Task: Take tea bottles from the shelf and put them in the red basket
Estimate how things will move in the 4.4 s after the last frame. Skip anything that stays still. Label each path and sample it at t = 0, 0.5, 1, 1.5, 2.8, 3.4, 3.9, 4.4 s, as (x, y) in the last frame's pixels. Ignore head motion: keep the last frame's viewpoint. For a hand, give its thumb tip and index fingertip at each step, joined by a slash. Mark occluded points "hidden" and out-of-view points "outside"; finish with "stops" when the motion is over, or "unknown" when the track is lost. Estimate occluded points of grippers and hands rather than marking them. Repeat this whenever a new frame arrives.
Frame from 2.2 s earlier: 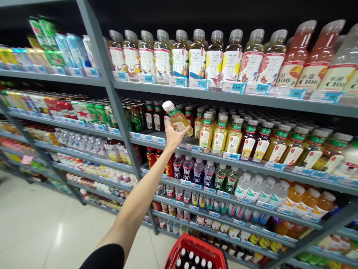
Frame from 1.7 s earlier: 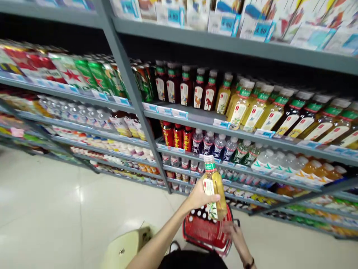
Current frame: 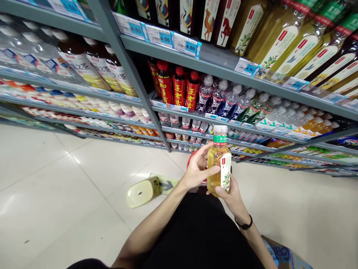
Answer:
yellow tea bottle with white cap: (219, 164) (222, 166) (220, 167) (221, 164) (204, 168) (207, 169) (213, 177) (228, 174)
left hand: (220, 170)/(215, 144) (221, 180)/(219, 151) (223, 183)/(223, 149) (227, 171)/(224, 148) (200, 163)/(205, 153) (213, 181)/(208, 159) (205, 156)/(207, 153) (213, 159)/(214, 161)
right hand: (215, 186)/(216, 169) (210, 188)/(218, 168) (212, 182)/(224, 164) (213, 183)/(223, 166) (202, 193)/(216, 166) (204, 193)/(212, 169) (214, 203)/(226, 167) (240, 191)/(248, 173)

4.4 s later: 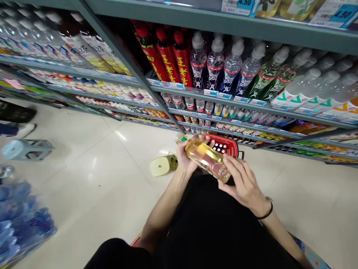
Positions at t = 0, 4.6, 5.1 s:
yellow tea bottle with white cap: (206, 158) hidden (257, 163)
left hand: (190, 140)/(193, 143) outside (320, 8)/outside

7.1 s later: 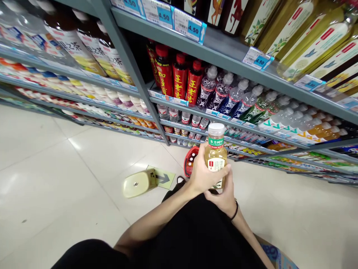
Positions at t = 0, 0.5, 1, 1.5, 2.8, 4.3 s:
yellow tea bottle with white cap: (216, 158) (220, 163) (220, 168) (212, 165) (194, 175) (201, 175)
left hand: (229, 169)/(215, 150) (218, 160)/(216, 143) (219, 173)/(218, 148) (215, 176)/(218, 147) (174, 151)/(201, 148) (195, 146)/(200, 148)
right hand: (203, 188)/(219, 164) (224, 192)/(218, 171) (232, 175)/(214, 175) (212, 181)/(222, 167) (202, 199)/(212, 179) (215, 183)/(188, 194)

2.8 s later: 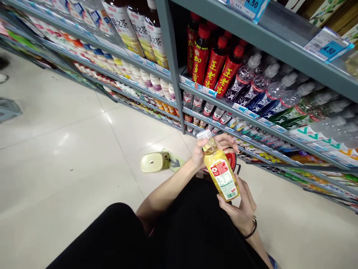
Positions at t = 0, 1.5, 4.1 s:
yellow tea bottle with white cap: (219, 168) (223, 170) (215, 162)
left hand: (208, 139)/(231, 143) (220, 139)/(225, 142) (220, 167)/(218, 165)
right hand: (219, 193)/(237, 177) (241, 183)/(211, 186) unknown

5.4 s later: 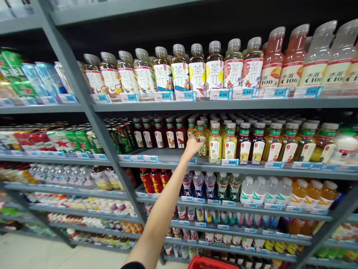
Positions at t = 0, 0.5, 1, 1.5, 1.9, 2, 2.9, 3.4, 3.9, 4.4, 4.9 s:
yellow tea bottle with white cap: (201, 139) (191, 136) (176, 230) (159, 267) outside outside outside outside outside outside outside
left hand: (204, 142)/(196, 132) (200, 138)/(186, 130) (178, 223)/(182, 214) (164, 263)/(162, 246) outside/(160, 258) outside/(159, 260) (156, 247)/(163, 251) (129, 238)/(154, 233) (124, 245)/(150, 239) (115, 251)/(136, 254) (120, 245)/(147, 243)

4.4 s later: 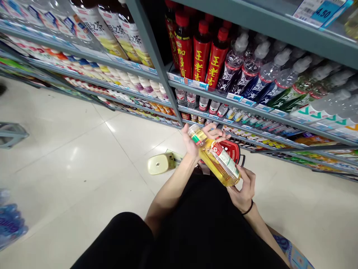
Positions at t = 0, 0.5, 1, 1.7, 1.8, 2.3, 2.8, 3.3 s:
yellow tea bottle with white cap: (216, 157) (222, 156) (225, 157) (235, 159) (243, 162) (270, 169) (296, 162) (325, 167)
left hand: (184, 120)/(214, 129) (196, 117)/(223, 123) (221, 128)/(231, 125) (221, 132)/(222, 139) (226, 134)/(228, 141) (254, 150)/(258, 157) (293, 140)/(299, 144) (350, 157)/(332, 155)
right hand: (230, 177)/(241, 167) (222, 178)/(234, 161) (225, 187)/(222, 171) (238, 180)/(246, 169) (247, 180)/(255, 170) (275, 175)/(290, 176) (291, 187)/(304, 171) (325, 179)/(308, 167)

